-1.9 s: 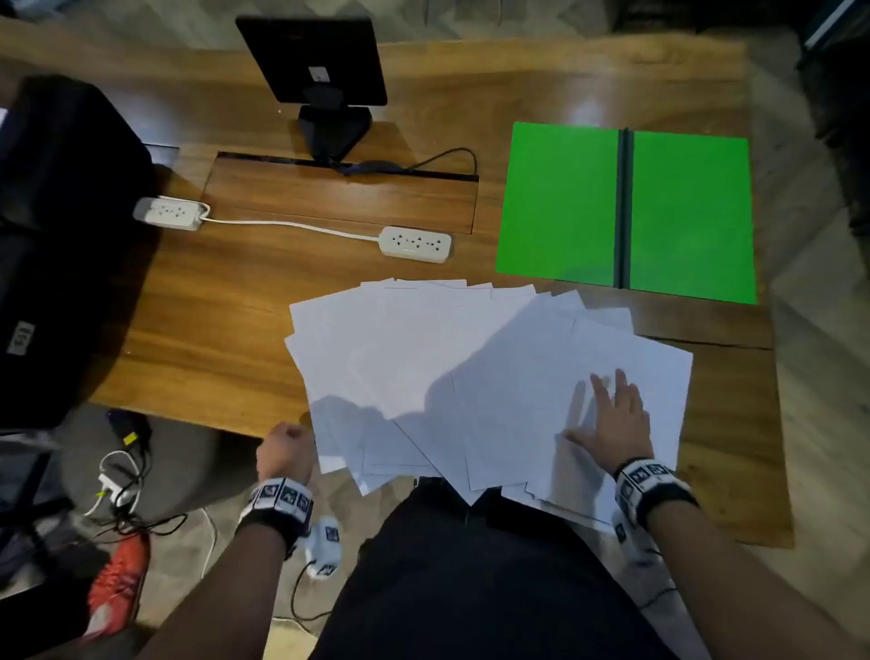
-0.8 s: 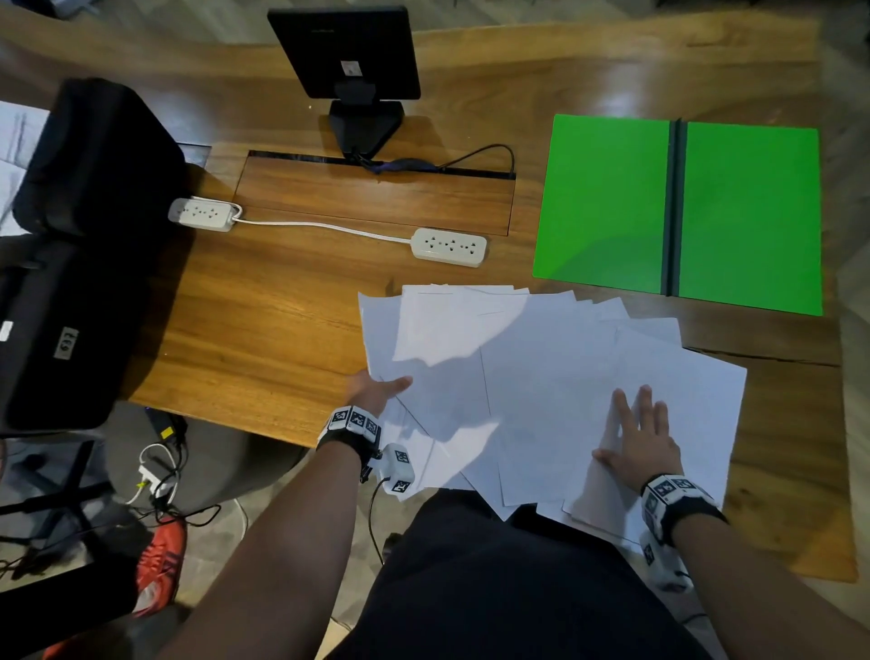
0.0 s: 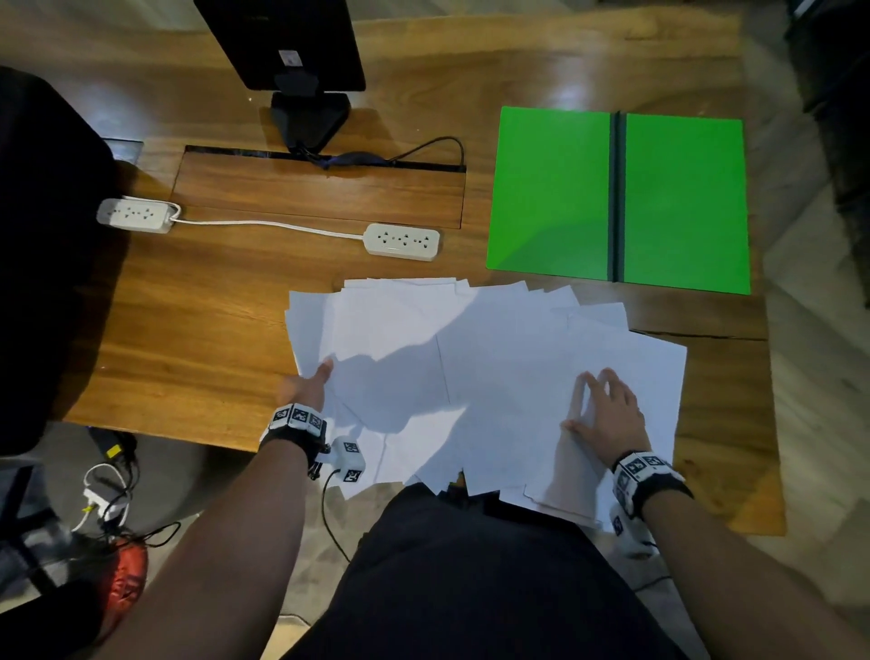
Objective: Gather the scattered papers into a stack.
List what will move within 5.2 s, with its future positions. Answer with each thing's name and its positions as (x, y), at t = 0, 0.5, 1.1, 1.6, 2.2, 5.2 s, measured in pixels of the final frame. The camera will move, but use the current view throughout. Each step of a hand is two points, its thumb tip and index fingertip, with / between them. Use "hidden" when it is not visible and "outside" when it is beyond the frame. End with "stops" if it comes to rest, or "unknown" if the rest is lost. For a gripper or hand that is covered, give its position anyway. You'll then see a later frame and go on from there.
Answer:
white paper sheets: (485, 389) (480, 390) (473, 388) (465, 390) (462, 386) (457, 384)
left hand: (331, 351)/(320, 380) (346, 384)/(322, 384) (345, 377)/(320, 380) (345, 376)/(326, 383) (346, 371)/(327, 382) (299, 357)/(322, 386)
right hand: (569, 422)/(588, 378) (618, 418)/(674, 424) (622, 385)/(635, 370) (536, 396)/(560, 378) (603, 419)/(613, 409) (441, 377)/(454, 363)

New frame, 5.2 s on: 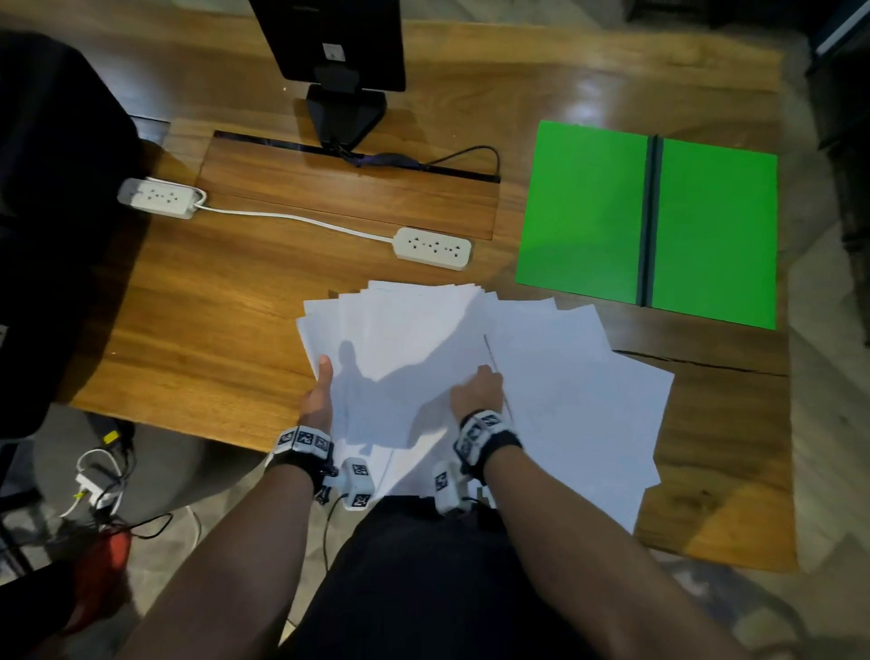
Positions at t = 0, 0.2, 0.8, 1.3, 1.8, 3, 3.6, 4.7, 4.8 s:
white paper sheets: (478, 397) (480, 395) (471, 399) (470, 400) (469, 401) (446, 393) (435, 391) (486, 366) (458, 375)
left hand: (323, 359)/(338, 388) (355, 363)/(352, 389) (363, 384)/(344, 390) (365, 383)/(350, 387) (367, 382)/(353, 384) (365, 381)/(350, 384) (365, 380)/(351, 382) (365, 366)/(354, 387) (346, 355)/(350, 385)
right hand: (465, 389)/(477, 376) (452, 389)/(476, 376) (586, 404)/(632, 395) (596, 430)/(606, 433) (594, 441)/(615, 445) (554, 421)/(581, 405) (542, 411)/(564, 402) (592, 390)/(600, 348) (531, 386)/(540, 354)

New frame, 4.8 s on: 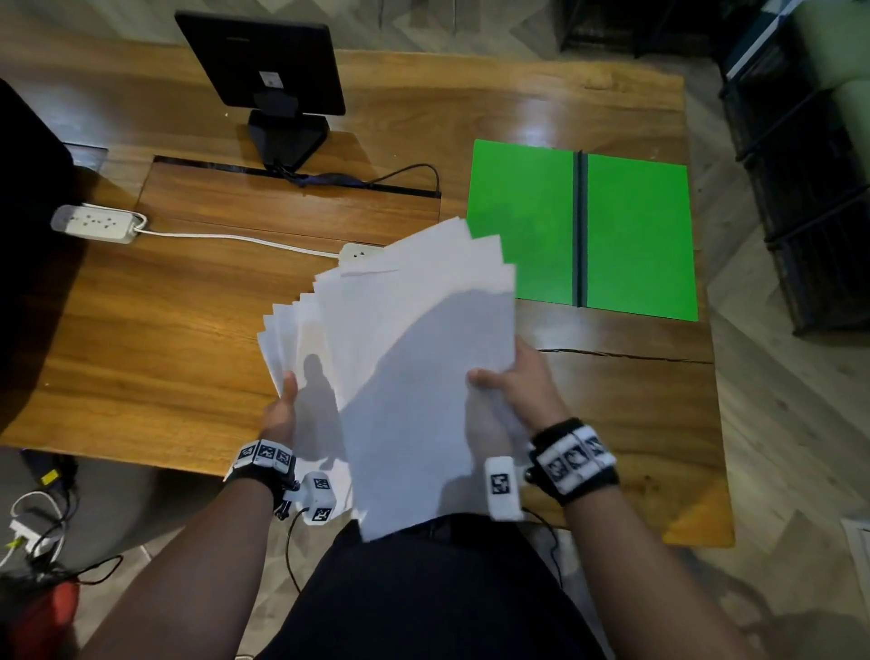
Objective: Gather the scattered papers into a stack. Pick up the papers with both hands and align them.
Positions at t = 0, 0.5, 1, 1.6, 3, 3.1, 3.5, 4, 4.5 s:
white paper sheets: (402, 381) (375, 402) (370, 402) (379, 402) (440, 321) (410, 356) (372, 405) (398, 392) (479, 338)
left hand: (291, 369)/(300, 400) (320, 386)/(320, 405) (328, 407)/(315, 407) (331, 406)/(311, 408) (314, 388)/(303, 407) (290, 370)/(305, 404) (334, 403)/(313, 412) (360, 407)/(347, 403) (429, 374)/(399, 338)
right hand: (466, 384)/(474, 354) (424, 395)/(429, 371) (453, 393)/(480, 386) (477, 393)/(474, 385) (529, 288)/(534, 279) (485, 326)/(489, 317) (443, 400)/(457, 381) (455, 399)/(459, 388) (530, 375)/(541, 351)

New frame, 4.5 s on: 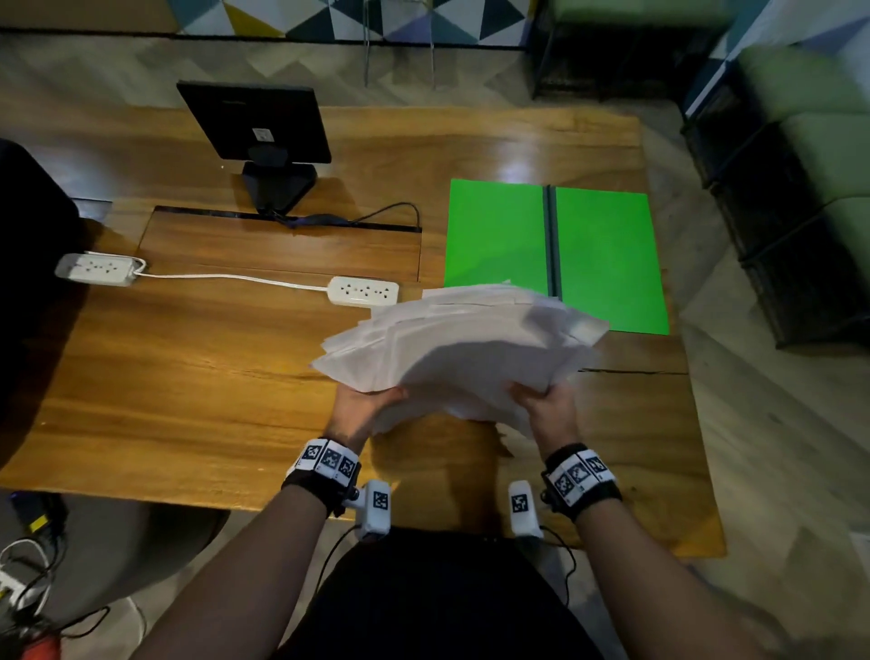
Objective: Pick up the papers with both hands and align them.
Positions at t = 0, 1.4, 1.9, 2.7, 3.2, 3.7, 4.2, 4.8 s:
white paper sheets: (458, 357) (466, 385) (476, 378) (477, 360) (479, 359) (481, 354) (485, 348) (486, 346)
left hand: (411, 391)/(384, 361) (429, 415)/(412, 371) (434, 395)/(427, 365) (441, 368)/(409, 325) (443, 370)/(408, 317) (442, 374)/(422, 332) (441, 387)/(428, 341) (450, 360)/(419, 301)
right hand: (509, 390)/(517, 366) (498, 410)/(509, 387) (499, 403)/(514, 375) (514, 374)/(543, 337) (572, 320)/(558, 320) (508, 361)/(546, 336) (498, 380)/(535, 345) (522, 347)/(587, 299)

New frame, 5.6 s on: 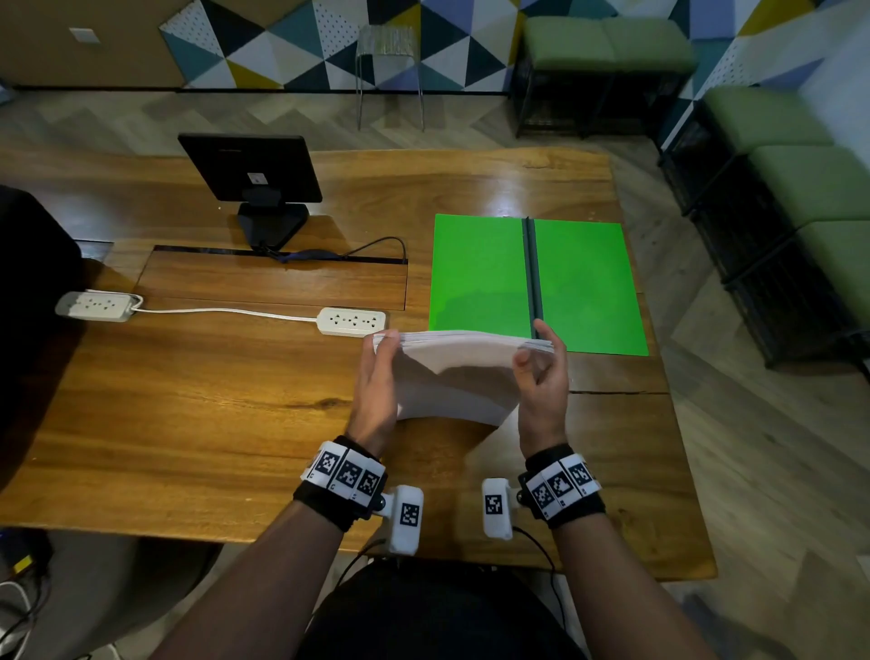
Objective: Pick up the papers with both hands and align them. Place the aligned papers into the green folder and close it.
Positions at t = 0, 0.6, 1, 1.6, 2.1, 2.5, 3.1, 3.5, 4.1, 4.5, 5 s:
white paper sheets: (459, 373) (461, 372) (468, 385) (466, 392) (470, 392) (473, 393) (471, 388) (473, 380) (479, 415) (499, 396) (596, 284)
left hand: (393, 328)/(379, 327) (408, 364)/(403, 344) (415, 393)/(410, 372) (430, 416)/(414, 383) (430, 423)/(419, 390) (435, 401)/(410, 370) (431, 368)/(410, 353) (424, 395)/(411, 365) (435, 414)/(432, 395) (465, 390)/(458, 373) (452, 381)/(452, 379)
right hand: (517, 346)/(532, 326) (506, 369)/(509, 358) (511, 400)/(521, 379) (495, 426)/(507, 398) (490, 435)/(503, 408) (503, 409)/(539, 360) (523, 368)/(536, 351) (505, 402)/(514, 380) (525, 417)/(527, 393) (540, 438)/(542, 405) (628, 324)/(628, 300)

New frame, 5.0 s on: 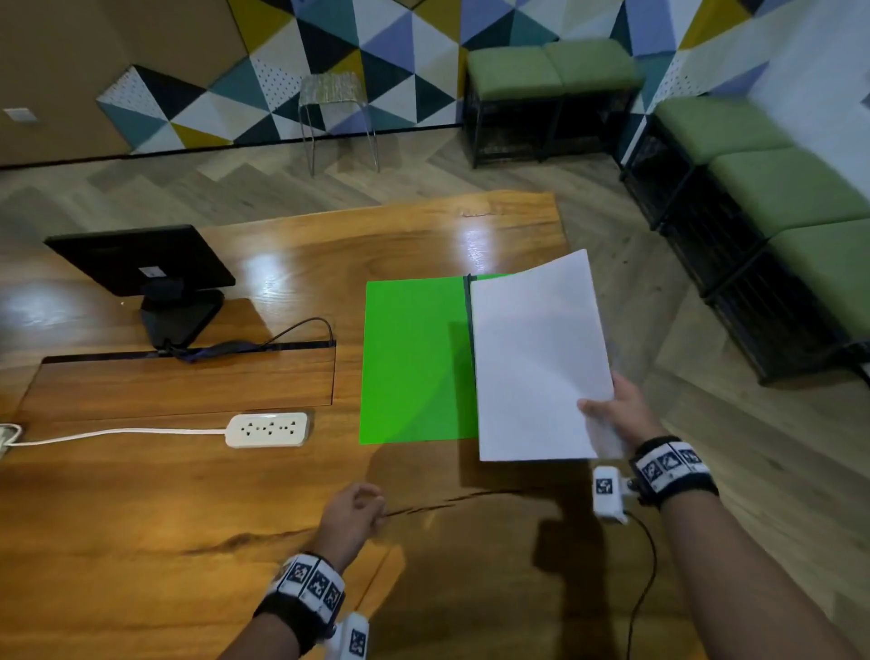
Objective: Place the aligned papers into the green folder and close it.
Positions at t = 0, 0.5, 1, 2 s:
green folder: (455, 358) (455, 358) (480, 352) (550, 343)
left hand: (381, 502)/(381, 497) (390, 440)/(346, 418) (400, 431)/(336, 428) (538, 428)/(528, 411)
right hand: (581, 408)/(580, 376) (579, 382)/(584, 360) (571, 382)/(585, 364) (631, 353)/(611, 379)

